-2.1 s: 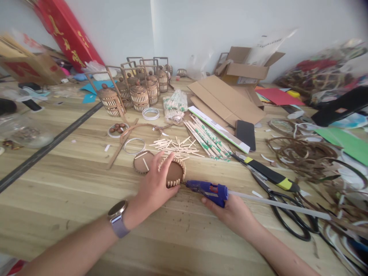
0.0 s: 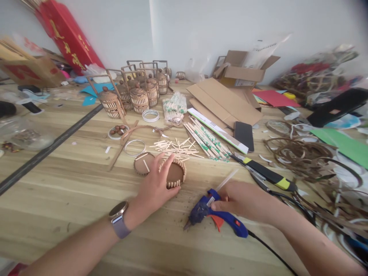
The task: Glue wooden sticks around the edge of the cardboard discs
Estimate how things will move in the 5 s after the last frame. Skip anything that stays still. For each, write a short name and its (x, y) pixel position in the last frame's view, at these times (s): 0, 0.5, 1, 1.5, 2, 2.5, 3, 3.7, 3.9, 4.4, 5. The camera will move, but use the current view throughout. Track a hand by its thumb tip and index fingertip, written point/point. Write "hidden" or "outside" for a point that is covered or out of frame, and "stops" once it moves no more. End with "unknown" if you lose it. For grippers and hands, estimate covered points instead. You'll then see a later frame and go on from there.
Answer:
short wooden stick: hidden hidden (199, 157) (184, 182) stops
right hand: (212, 203)/(223, 210) (203, 156)/(199, 157) (199, 158)/(198, 162) (187, 178)/(184, 183) (183, 180)/(181, 184) (180, 179)/(182, 181) stops

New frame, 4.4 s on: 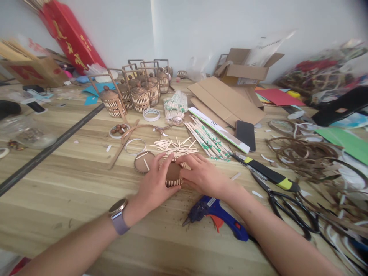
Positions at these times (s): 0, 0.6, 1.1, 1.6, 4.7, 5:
cardboard disc ringed with sticks: (173, 172) (173, 173) (173, 173) (173, 173) (184, 154) (190, 146)
bunch of wrapped chopsticks: (208, 139) (208, 139) (208, 139) (208, 139) (208, 139) (202, 129)
left hand: (176, 184)/(174, 154) (175, 184)/(173, 154) (175, 185)/(173, 154) (175, 185)/(173, 155) (185, 163)/(178, 133) (191, 156)/(186, 126)
right hand: (181, 176)/(182, 179) (181, 177)/(182, 179) (181, 177)/(182, 179) (181, 177)/(183, 179) (212, 145)/(218, 137) (208, 145)/(212, 140)

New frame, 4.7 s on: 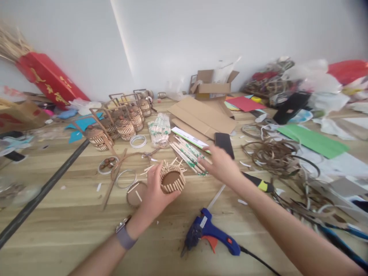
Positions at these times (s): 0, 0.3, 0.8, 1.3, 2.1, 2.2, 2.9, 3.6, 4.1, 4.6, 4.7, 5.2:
blue hot glue gun: (206, 228) (206, 228) (206, 228) (206, 228) (204, 224) (206, 220) (212, 203) (224, 193) (206, 179) (208, 181) (206, 182) (200, 190)
cardboard disc ringed with sticks: (172, 179) (177, 171) (185, 144) (187, 146) stops
plain rimmed cardboard disc: (137, 194) (137, 194) hidden hidden (137, 196) (137, 196) (165, 191) (166, 194) (168, 204) stops
short wooden stick: (139, 196) (139, 196) hidden hidden (139, 196) (139, 196) (169, 192) (166, 199) (164, 205) hidden hidden hidden
bunch of wrapped chopsticks: (189, 155) (186, 149) (197, 151) stops
left hand: (175, 188)/(163, 162) (179, 180)/(169, 154) (190, 152)/(181, 130) (187, 157)/(178, 134) (136, 208)/(136, 199) (139, 208)/(137, 190) (165, 202)/(164, 175) (160, 202)/(167, 173) (161, 208)/(166, 198) (168, 196)/(166, 199) (167, 188)/(168, 189) (169, 219)/(169, 186)
right hand: (197, 163)/(201, 154) (194, 162)/(197, 156) (198, 157)/(199, 151) (202, 183)/(200, 177) (219, 236)/(218, 233) (221, 234)/(218, 229) (222, 217)/(224, 216) (218, 209)/(214, 204) (200, 193)/(193, 183) (201, 197)/(197, 190) (200, 200)/(195, 192) (196, 210)/(189, 198)

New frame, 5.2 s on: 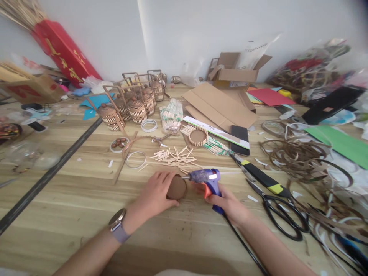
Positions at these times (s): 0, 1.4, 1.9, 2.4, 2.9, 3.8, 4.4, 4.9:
blue hot glue gun: (210, 180) (221, 179) (212, 189) (213, 194) (214, 196) (214, 202) (216, 202) (220, 197)
plain rimmed cardboard disc: (176, 188) (183, 191) (186, 198) (188, 204) (188, 207) (188, 208) (191, 211) (187, 208)
left hand: (175, 202)/(178, 172) (184, 199)/(187, 175) (187, 204)/(191, 185) (197, 211)/(194, 189) (195, 211)/(194, 193) (195, 211)/(196, 199) (198, 217)/(200, 197) (189, 215)/(198, 195)
right hand: (204, 198)/(197, 186) (212, 189)/(210, 187) (195, 204)/(199, 196) (197, 206)/(199, 199) (198, 205)/(199, 200) (198, 206)/(199, 200) (200, 204)/(201, 200) (203, 201)/(205, 200)

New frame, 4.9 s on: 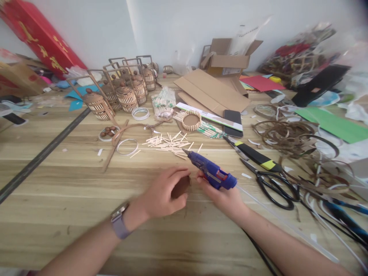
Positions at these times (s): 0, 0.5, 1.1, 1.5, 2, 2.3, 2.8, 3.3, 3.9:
blue hot glue gun: (214, 172) (213, 168) (214, 178) (208, 189) (206, 192) stops
plain rimmed cardboard disc: (181, 186) (175, 179) (173, 177) (171, 175) stops
left hand: (183, 194)/(193, 174) (181, 187)/(182, 167) (176, 187)/(180, 163) stops
right hand: (197, 178)/(199, 178) (197, 172)/(199, 175) (202, 184)/(199, 183) (199, 194)/(206, 198) (197, 196)/(207, 200) (197, 197)/(208, 200) (196, 196)/(208, 200) (196, 196)/(207, 201) (197, 193)/(206, 198)

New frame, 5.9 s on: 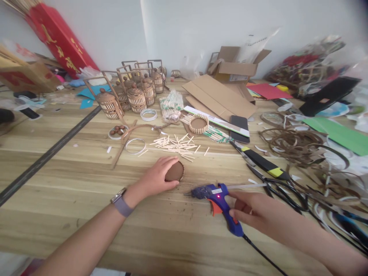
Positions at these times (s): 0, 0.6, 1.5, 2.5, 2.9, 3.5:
left hand: (176, 181)/(180, 160) (176, 181)/(181, 159) (180, 182)/(185, 159) (181, 181)/(186, 158) (180, 182)/(188, 159) (181, 179)/(189, 161)
right hand: (229, 208)/(227, 207) (188, 158)/(184, 156) (189, 176)/(184, 178) (184, 177)/(185, 181) (184, 176)/(185, 180) (193, 165)/(193, 167)

